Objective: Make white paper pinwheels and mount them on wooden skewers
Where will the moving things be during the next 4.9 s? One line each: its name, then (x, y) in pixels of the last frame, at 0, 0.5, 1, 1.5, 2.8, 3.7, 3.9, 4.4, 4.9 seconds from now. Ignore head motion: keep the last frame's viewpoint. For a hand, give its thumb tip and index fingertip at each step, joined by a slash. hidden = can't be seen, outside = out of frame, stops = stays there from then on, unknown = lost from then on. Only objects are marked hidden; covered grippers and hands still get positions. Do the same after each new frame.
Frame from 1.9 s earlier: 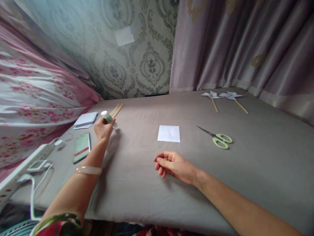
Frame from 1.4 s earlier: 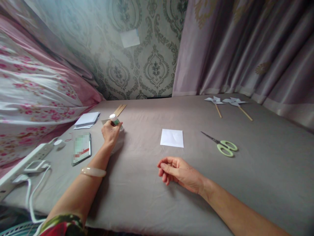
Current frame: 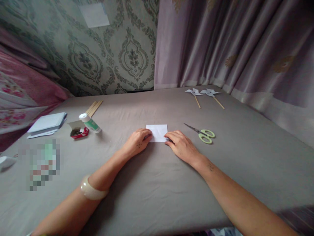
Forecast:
left hand: (151, 136)/(153, 137) (153, 143)/(153, 141) (152, 140)/(153, 141) (152, 140)/(153, 140) (158, 141)/(158, 143) stops

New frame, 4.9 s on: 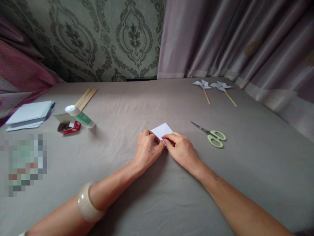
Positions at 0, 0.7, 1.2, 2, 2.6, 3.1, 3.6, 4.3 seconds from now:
white paper square (pinwheel): (161, 132) (161, 132) (161, 134) (159, 134) (162, 136) (162, 136) (168, 134) (166, 136)
left hand: (161, 142)/(161, 145) (161, 142)/(161, 143) (163, 146)/(162, 148) (163, 147)/(161, 149) (171, 158)/(167, 160) (165, 150)/(168, 147) (158, 142)/(162, 140) (160, 148)/(163, 147)
right hand: (165, 140)/(161, 139) (166, 141)/(161, 140) (172, 136)/(165, 136) (169, 137)/(169, 141) (177, 125)/(170, 125) (177, 139)/(173, 138) (181, 147)/(176, 138) (172, 150)/(171, 151)

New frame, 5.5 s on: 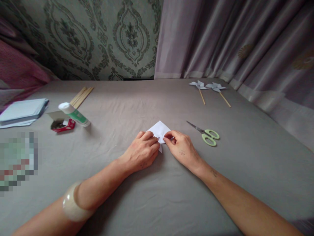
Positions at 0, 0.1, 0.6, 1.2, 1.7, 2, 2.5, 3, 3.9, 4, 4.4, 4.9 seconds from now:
left hand: (160, 149)/(158, 149) (159, 149)/(158, 149) (159, 150)/(161, 147) (159, 149)/(161, 146) (159, 150)/(161, 147) (159, 149)/(161, 146) (158, 149)/(160, 147) (159, 149)/(160, 148) (163, 151)/(161, 149) (164, 152)/(160, 151) (167, 161)/(159, 158) (160, 148)/(153, 148)
right hand: (165, 138)/(164, 139) (165, 138)/(164, 138) (165, 138)/(163, 139) (164, 138)/(160, 137) (164, 138)/(159, 138) (164, 139)/(159, 138) (167, 140)/(161, 139) (166, 140)/(162, 141) (172, 134)/(165, 133) (178, 131)/(172, 129) (177, 133)/(174, 131) (176, 139)/(173, 138)

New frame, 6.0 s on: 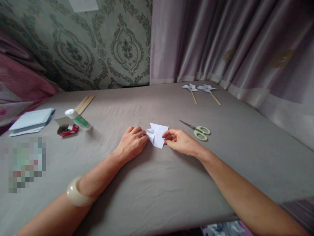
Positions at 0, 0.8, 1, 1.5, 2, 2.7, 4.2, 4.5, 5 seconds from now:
left hand: (148, 139)/(147, 141) (145, 138)/(150, 137) (147, 141)/(152, 138) (151, 143)/(152, 144) stops
right hand: (166, 143)/(161, 139) (160, 142)/(158, 142) (159, 144)/(158, 145) (157, 147)/(156, 149) (158, 141)/(155, 142) (158, 138)/(157, 140) (158, 137)/(157, 140) (159, 137)/(155, 138) (158, 139)/(154, 139)

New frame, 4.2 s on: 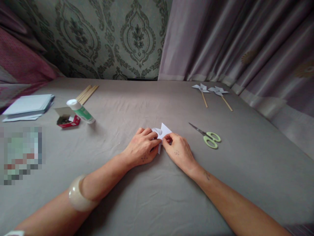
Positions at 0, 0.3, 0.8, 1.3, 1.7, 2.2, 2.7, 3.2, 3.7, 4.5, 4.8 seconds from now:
left hand: (159, 146)/(161, 145) (159, 146)/(161, 144) (159, 145)/(160, 145) (159, 146)/(158, 147) (158, 145)/(158, 147) (159, 144)/(157, 147) (164, 151)/(160, 150) (160, 148)/(158, 146) (153, 140)/(151, 136) (149, 133)/(150, 133) (148, 130)/(149, 130)
right hand: (166, 139)/(164, 141) (167, 139)/(162, 139) (166, 141)/(160, 140) (167, 142)/(160, 141) (166, 142)/(162, 144) (168, 141)/(160, 139) (181, 131)/(176, 130) (177, 137)/(175, 137) (178, 135)/(176, 135) (176, 141)/(170, 134) (174, 142)/(168, 136)

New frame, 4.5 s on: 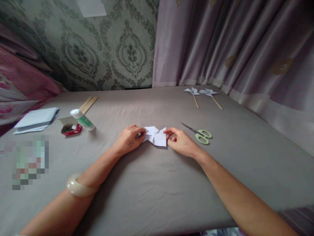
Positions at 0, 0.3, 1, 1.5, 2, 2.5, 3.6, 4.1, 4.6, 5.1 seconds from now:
white paper square (pinwheel): (156, 136) (154, 135) (152, 141) (152, 139) stops
left hand: (144, 135)/(146, 135) (143, 131)/(145, 132) (144, 133)/(148, 133) (151, 148)/(151, 151) (150, 150)/(149, 152) (151, 150)/(153, 150) stops
right hand: (169, 141)/(164, 134) (167, 141)/(161, 136) (158, 150)/(158, 152) (157, 151)/(157, 153) (158, 147)/(156, 149) (157, 143)/(156, 145) (157, 143)/(155, 144) (157, 143)/(153, 143) stops

